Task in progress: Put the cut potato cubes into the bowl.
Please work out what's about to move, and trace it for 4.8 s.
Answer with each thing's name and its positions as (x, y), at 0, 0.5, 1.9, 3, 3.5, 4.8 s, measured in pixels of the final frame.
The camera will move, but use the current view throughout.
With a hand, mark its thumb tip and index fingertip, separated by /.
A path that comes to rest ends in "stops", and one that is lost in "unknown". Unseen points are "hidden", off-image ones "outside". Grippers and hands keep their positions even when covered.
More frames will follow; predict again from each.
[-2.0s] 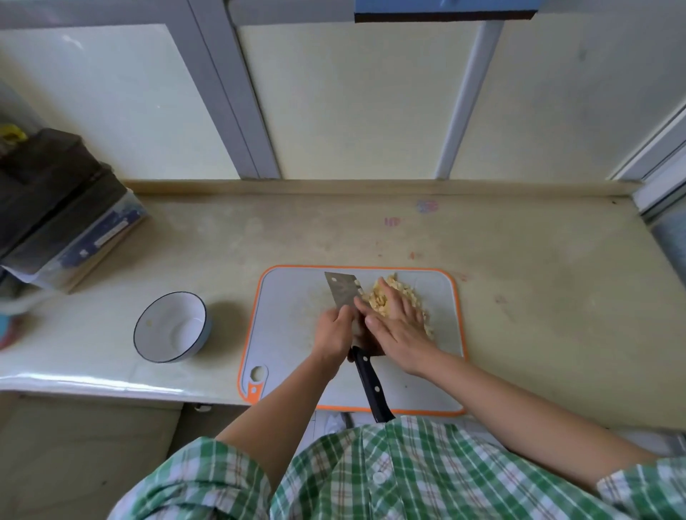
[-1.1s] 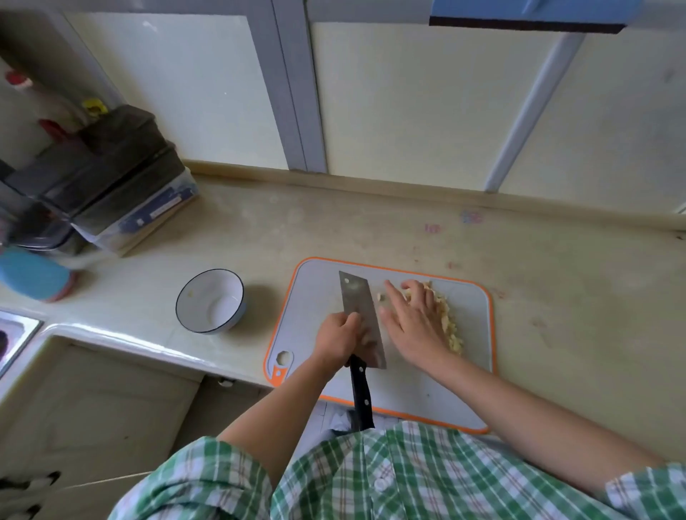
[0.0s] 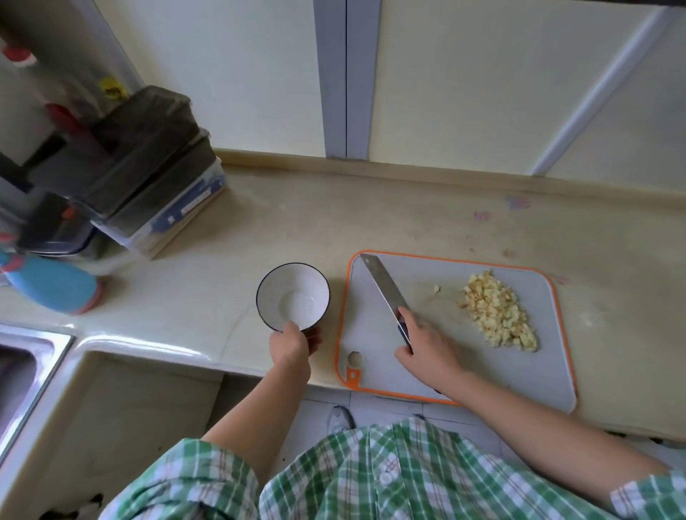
cleaver with black handle: (390, 295) (470, 287) (528, 338) (479, 311) (469, 310) (474, 293)
white bowl with dark rim: (293, 298) (379, 295) (384, 292) (384, 292) (430, 314) (593, 328)
pile of potato cubes: (498, 312) (498, 312) (499, 310) (454, 296) (448, 292) (453, 268)
left hand: (293, 332)/(303, 329) (368, 310)/(373, 325) (526, 309)/(499, 283) (360, 309)/(338, 289) (394, 327)/(389, 306) (456, 309)/(471, 291)
right hand: (405, 342)/(402, 306) (483, 319)/(481, 325) (535, 346)/(540, 370) (498, 316)/(509, 334) (489, 316)/(497, 335) (492, 315)/(491, 332)

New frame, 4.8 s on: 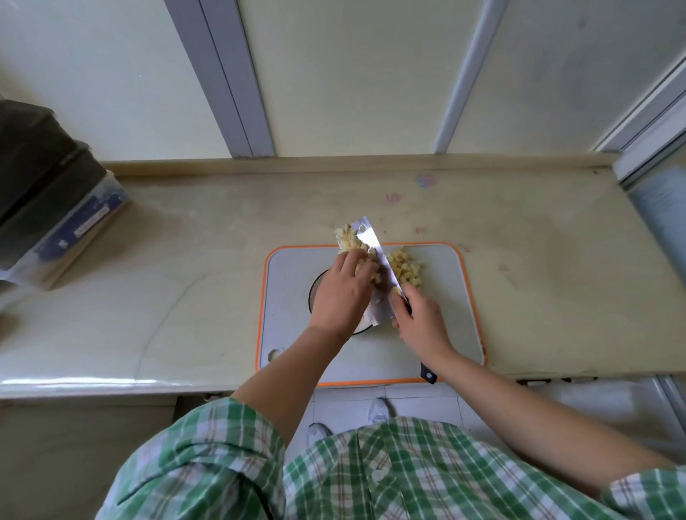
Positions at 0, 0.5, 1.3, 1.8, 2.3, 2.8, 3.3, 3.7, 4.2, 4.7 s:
cleaver with black handle: (376, 273) (377, 280) (379, 273) (374, 264) (375, 272) (379, 270) (379, 268) (383, 267) (388, 275) (403, 277)
white bowl with dark rim: (332, 302) (332, 302) (332, 302) (332, 302) (332, 302) (332, 302) (332, 302) (332, 302) (332, 302) (318, 301)
pile of potato cubes: (357, 252) (361, 266) hidden hidden hidden (360, 309) (360, 309) (360, 309) (360, 309) (320, 304)
left hand: (362, 291)/(372, 272) (358, 269)/(359, 240) (371, 284)/(379, 270) (380, 290)/(377, 294) (364, 304)/(362, 303) (354, 297)/(350, 297) (354, 293)/(359, 266) (369, 311)/(370, 284) (338, 307)/(328, 281) (287, 316)/(290, 306)
right hand: (394, 292)/(396, 308) (395, 294)/(404, 312) (399, 293)/(405, 310) (398, 290)/(402, 306) (400, 290)/(404, 306) (403, 288)/(409, 305) (402, 283)/(410, 301) (403, 282)/(406, 300) (408, 290)/(407, 305) (417, 293)/(419, 310)

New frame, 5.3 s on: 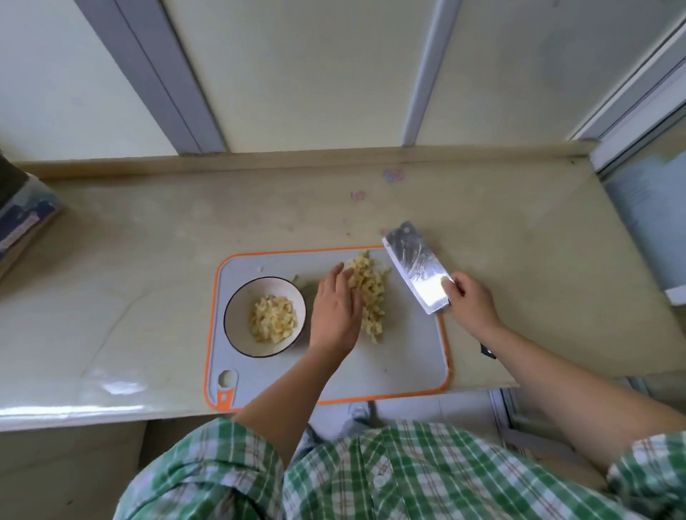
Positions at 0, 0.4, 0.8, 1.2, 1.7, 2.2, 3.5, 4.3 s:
cleaver with black handle: (420, 271) (400, 255) (390, 272) (394, 294) (389, 296) (332, 314) (319, 318) (298, 297)
pile of potato cubes: (368, 293) (368, 293) (367, 292) (373, 300) (367, 293) (294, 313) (244, 355) (244, 355)
left hand: (359, 287)/(351, 274) (346, 270)/(333, 254) (343, 269)/(329, 252) (359, 283)/(347, 261) (351, 280)/(343, 259) (263, 299)/(268, 283) (251, 307)/(253, 300) (268, 316)/(265, 308)
right hand: (446, 281)/(458, 296) (427, 259)/(437, 269) (411, 269)/(422, 277) (411, 295)/(423, 305) (408, 297)/(416, 309) (356, 308)/(366, 321) (353, 313)/(360, 327) (327, 300)/(332, 313)

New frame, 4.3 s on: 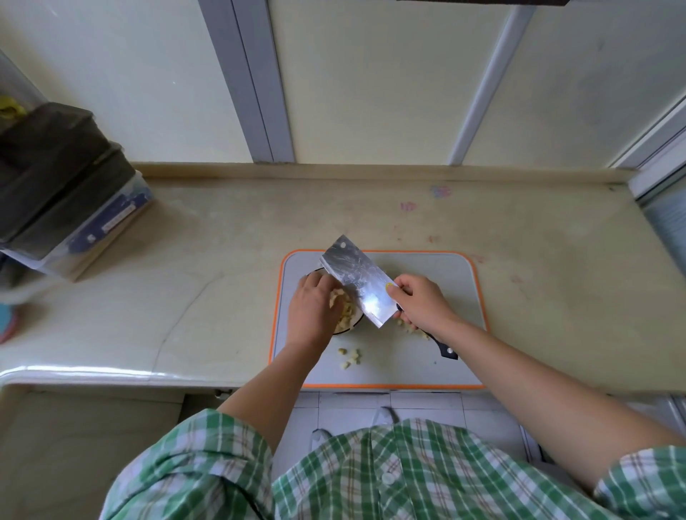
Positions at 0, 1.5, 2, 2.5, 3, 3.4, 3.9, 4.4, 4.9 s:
cleaver with black handle: (364, 283) (400, 280) (392, 286) (403, 290) (394, 335) (350, 341) (316, 293) (368, 289) (363, 310)
white bowl with dark rim: (337, 305) (337, 305) (337, 305) (332, 303) (305, 302) (261, 316) (251, 298) (268, 279) (297, 285)
pile of potato cubes: (343, 311) (343, 311) (343, 311) (336, 315) (308, 313) (262, 328) (251, 306) (269, 285) (298, 291)
left hand: (336, 299)/(335, 291) (342, 308)/(335, 301) (324, 320)/(307, 299) (335, 333)/(320, 333) (290, 331)/(292, 328) (246, 344)/(249, 348) (235, 323)/(241, 329) (251, 301)/(253, 306) (276, 306)/(280, 310)
right hand: (391, 287)/(395, 299) (425, 290)/(430, 307) (416, 295)/(416, 310) (427, 304)/(429, 320) (416, 353)/(419, 360) (373, 364)/(378, 370) (332, 315)/(333, 314) (374, 316)/(377, 314) (376, 336)/(380, 334)

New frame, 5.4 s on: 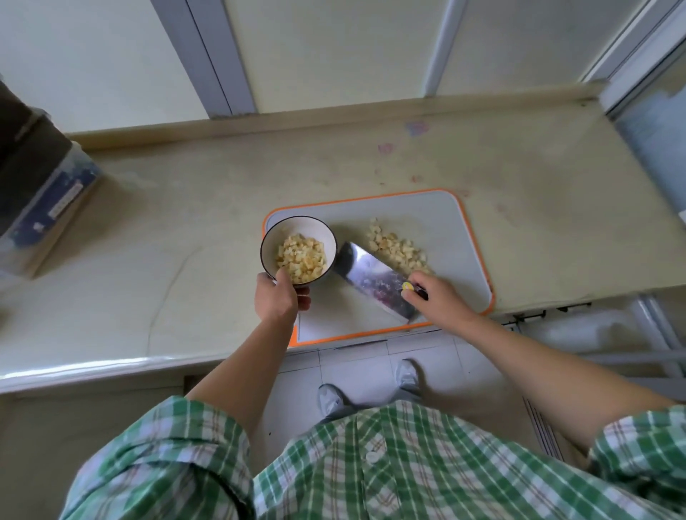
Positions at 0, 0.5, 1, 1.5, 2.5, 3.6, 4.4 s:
cleaver with black handle: (379, 281) (399, 260) (416, 267) (380, 196) (407, 241) (428, 249) (421, 240)
pile of potato cubes: (301, 257) (304, 256) (304, 256) (304, 256) (414, 258) (413, 255) (412, 240)
left hand: (282, 277)/(286, 280) (302, 297)/(330, 304) (332, 288)/(360, 292) (336, 273)/(356, 278) (320, 279)/(325, 284) (397, 249)/(381, 234) (375, 247)/(377, 240)
right hand: (407, 291)/(417, 296) (425, 264)/(435, 261) (439, 262)/(451, 256) (417, 199)/(403, 194) (446, 230)/(421, 231) (443, 265)/(456, 275) (437, 250)/(447, 259)

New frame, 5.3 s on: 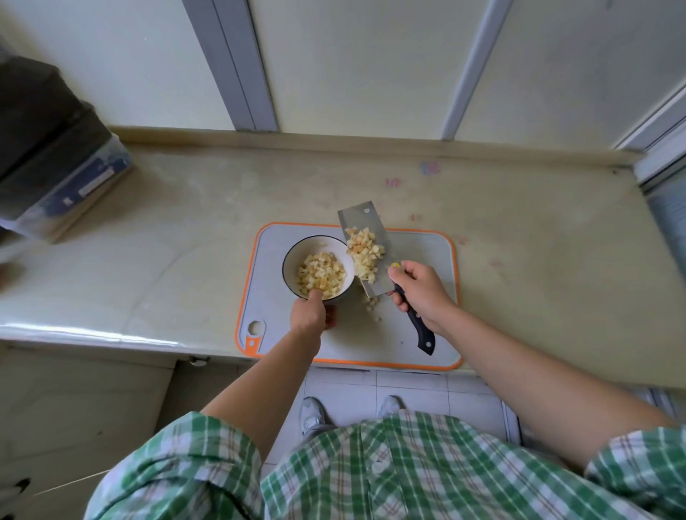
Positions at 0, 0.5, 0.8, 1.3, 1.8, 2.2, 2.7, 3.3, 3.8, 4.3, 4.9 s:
cleaver with black handle: (373, 254) (354, 252) (352, 255) (353, 251) (351, 254) (347, 246) (354, 258) (359, 262) (397, 257) (434, 281) (378, 295)
white bowl with dark rim: (318, 269) (311, 266) (311, 266) (311, 266) (311, 266) (311, 266) (311, 266) (311, 266) (320, 269) (297, 260) (290, 259)
pile of potato cubes: (363, 253) (341, 250) (341, 254) (339, 255) (335, 252) hidden hidden hidden (323, 272) (300, 262) (293, 262)
left hand: (317, 292)/(325, 300) (322, 266)/(323, 252) (330, 296)/(328, 264) (349, 279)/(354, 249) (340, 288)/(336, 259) (361, 272)/(361, 241) (344, 268)/(335, 246) (342, 270)/(332, 238) (300, 288)/(295, 294) (275, 286)/(288, 291) (286, 293)/(297, 307)
right hand: (390, 267)/(395, 280) (370, 264)/(373, 278) (370, 266)/(371, 279) (369, 265)/(367, 279) (374, 263)/(373, 278) (373, 272)/(369, 281) (379, 269)/(379, 281) (383, 272)/(386, 285) (416, 271)/(421, 285) (454, 297)/(457, 311) (400, 313)/(405, 325)

